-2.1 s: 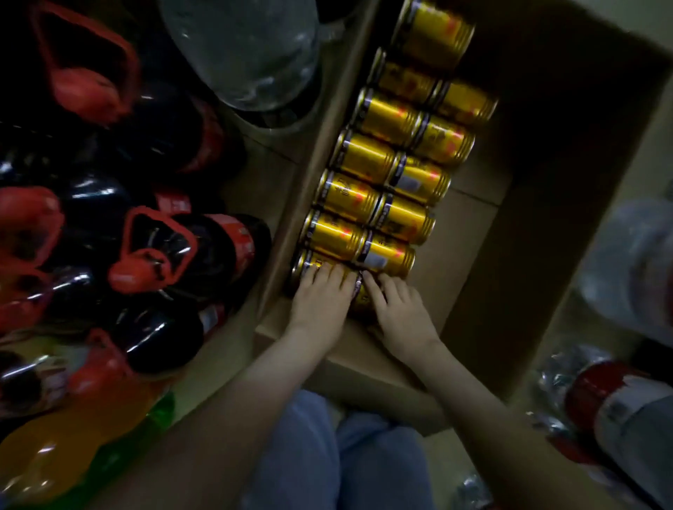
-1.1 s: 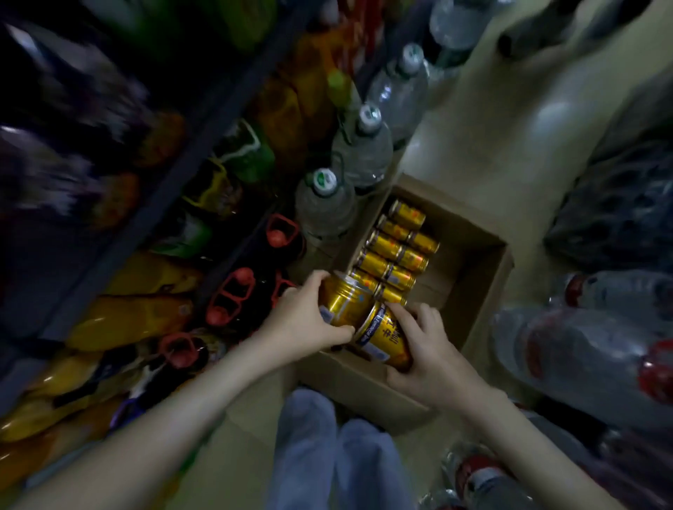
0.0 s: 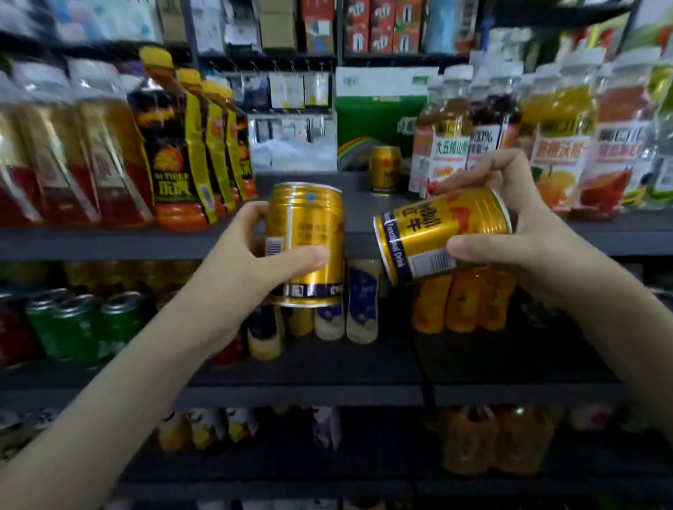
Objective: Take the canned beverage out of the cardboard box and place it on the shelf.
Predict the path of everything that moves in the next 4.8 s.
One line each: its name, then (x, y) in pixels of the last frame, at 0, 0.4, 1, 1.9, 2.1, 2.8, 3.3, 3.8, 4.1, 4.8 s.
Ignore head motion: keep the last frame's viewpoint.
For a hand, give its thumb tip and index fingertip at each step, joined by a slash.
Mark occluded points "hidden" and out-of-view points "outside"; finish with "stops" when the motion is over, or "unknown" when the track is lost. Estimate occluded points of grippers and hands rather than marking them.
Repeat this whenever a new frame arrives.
gold Red Bull can: (305, 244) (272, 167) (279, 157) (283, 174) (281, 177) (296, 183) (313, 176) (311, 172) (311, 173) (303, 172)
gold Red Bull can: (442, 233) (364, 164) (348, 177) (346, 172) (346, 178) stops
left hand: (327, 259)/(301, 210) (303, 172)/(279, 147) (306, 157)/(274, 134) (307, 176)/(276, 152) (307, 182)/(277, 156) (296, 191)/(284, 177) (250, 177)/(254, 159) (214, 170)/(211, 125) (210, 173)/(216, 135) (214, 168)/(218, 141)
right hand: (456, 250)/(471, 182) (358, 161)/(364, 132) (348, 172)/(322, 148) (348, 167)/(330, 143) (324, 158)/(312, 127) (286, 167)/(269, 148) (288, 160)/(320, 164) (301, 179)/(296, 142) (301, 179)/(304, 146) (310, 187)/(291, 144)

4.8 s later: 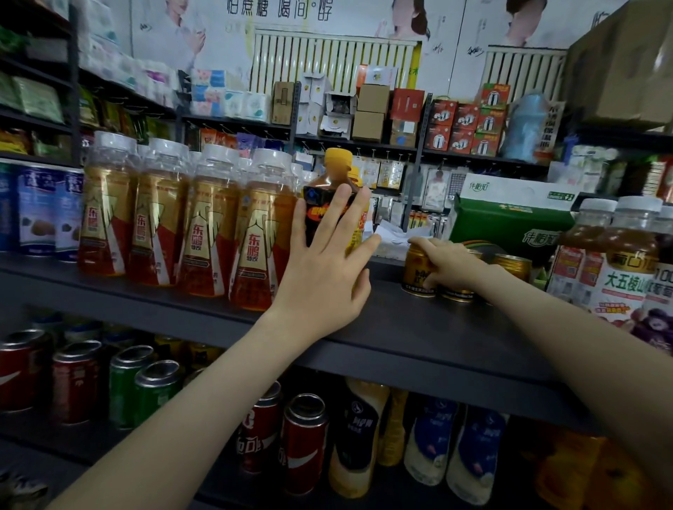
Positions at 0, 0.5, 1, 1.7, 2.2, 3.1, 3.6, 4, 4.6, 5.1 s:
gold Red Bull can: hidden hidden hidden hidden outside hidden outside outside (414, 295) (355, 264)
gold Red Bull can: hidden hidden hidden hidden hidden hidden hidden outside (507, 296) (404, 266)
left hand: (360, 265)/(370, 237) (361, 266)/(369, 243) outside unknown
right hand: (423, 285)/(409, 237) (427, 282)/(413, 236) outside unknown

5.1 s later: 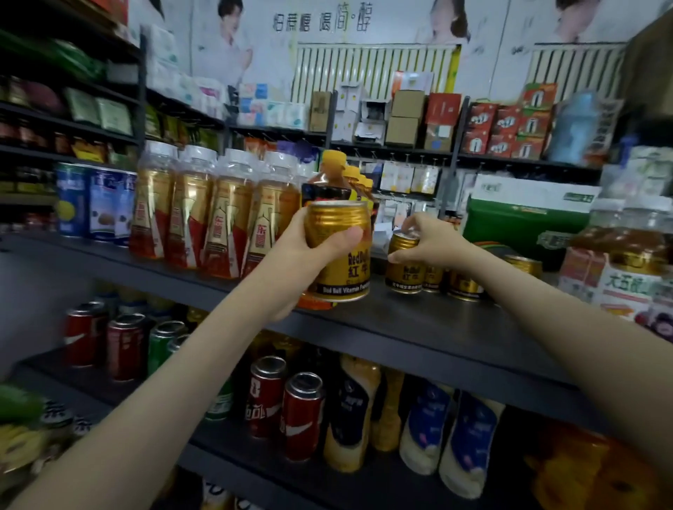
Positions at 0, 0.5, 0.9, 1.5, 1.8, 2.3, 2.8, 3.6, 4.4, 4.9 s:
gold Red Bull can: (339, 250) (305, 253) (302, 260) (309, 250) (351, 275) (488, 276) (509, 287) (516, 288) (524, 294) (524, 294)
gold Red Bull can: (406, 262) (389, 266) (388, 260) (389, 258) stops
left hand: (372, 230)/(349, 205) (319, 226)/(326, 230) (321, 237)/(321, 227) (325, 227)/(324, 216) (373, 258)/(360, 231) (493, 243)/(470, 231) (339, 245)/(329, 194) (354, 254)/(372, 208) (430, 318)/(440, 275) unknown
right hand: (386, 255)/(400, 230) (380, 263)/(389, 239) (376, 255)/(395, 240) (392, 252)/(386, 229) (414, 204)/(409, 189) (481, 287)/(492, 240) (491, 293)/(517, 258) (501, 303)/(521, 257) (521, 297)/(534, 250) unknown

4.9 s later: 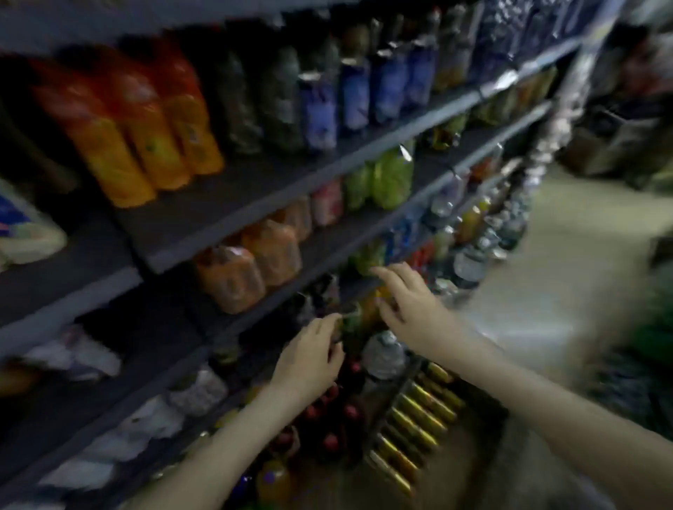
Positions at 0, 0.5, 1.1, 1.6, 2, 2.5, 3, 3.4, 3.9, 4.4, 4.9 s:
gold Red Bull can: hidden (419, 399) (399, 424) (425, 409) (370, 349) outside hidden outside outside outside outside
gold Red Bull can: hidden (436, 413) (420, 441) (447, 427) (410, 344) (15, 56) outside outside outside outside outside
left hand: (346, 336)/(341, 304) (403, 438)/(407, 418) (395, 430)/(402, 419) (433, 425)/(418, 400) (397, 360)/(375, 333) outside unknown
right hand: (377, 299)/(372, 271) (478, 471)/(477, 440) (421, 445)/(423, 427) (443, 439)/(450, 413) (418, 366)/(408, 316) outside outside unknown

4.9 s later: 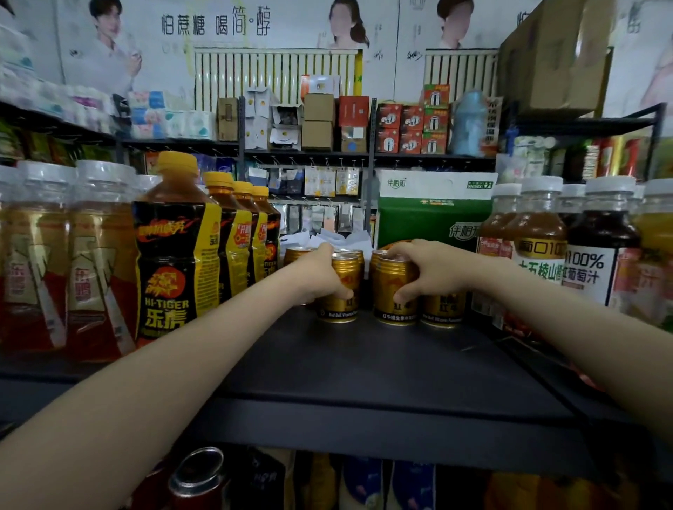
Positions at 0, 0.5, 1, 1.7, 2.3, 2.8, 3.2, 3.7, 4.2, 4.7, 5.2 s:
gold Red Bull can: hidden hidden hidden hidden hidden hidden hidden hidden outside (350, 327) (310, 314)
gold Red Bull can: hidden hidden hidden hidden hidden hidden hidden hidden hidden (473, 319) (410, 311)
left hand: (352, 294)/(334, 253) (355, 277)/(352, 249) (346, 274)/(356, 257) unknown

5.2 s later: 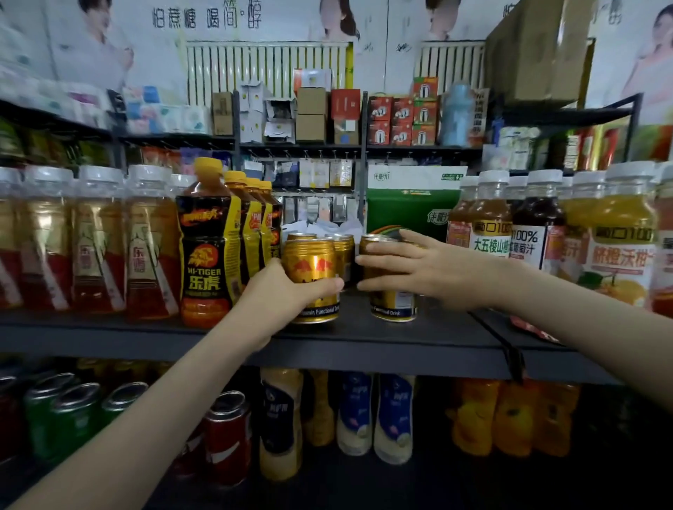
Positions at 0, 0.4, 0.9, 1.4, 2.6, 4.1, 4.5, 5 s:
gold Red Bull can: (311, 280) (283, 263) (185, 241) (170, 244) (422, 276) (419, 284) hidden hidden
gold Red Bull can: (390, 279) (386, 276) (303, 266) (300, 266) hidden (267, 277) hidden hidden
left hand: (347, 278)/(306, 261) (318, 267)/(282, 237) (206, 246)/(195, 227) (197, 244)/(187, 229) (320, 273)/(322, 236) (365, 375)/(368, 330) outside outside
right hand: (422, 281)/(356, 278) (371, 275)/(369, 237) (287, 263)/(289, 230) (299, 272)/(281, 233) (407, 272)/(417, 245) (446, 318)/(442, 258) outside unknown

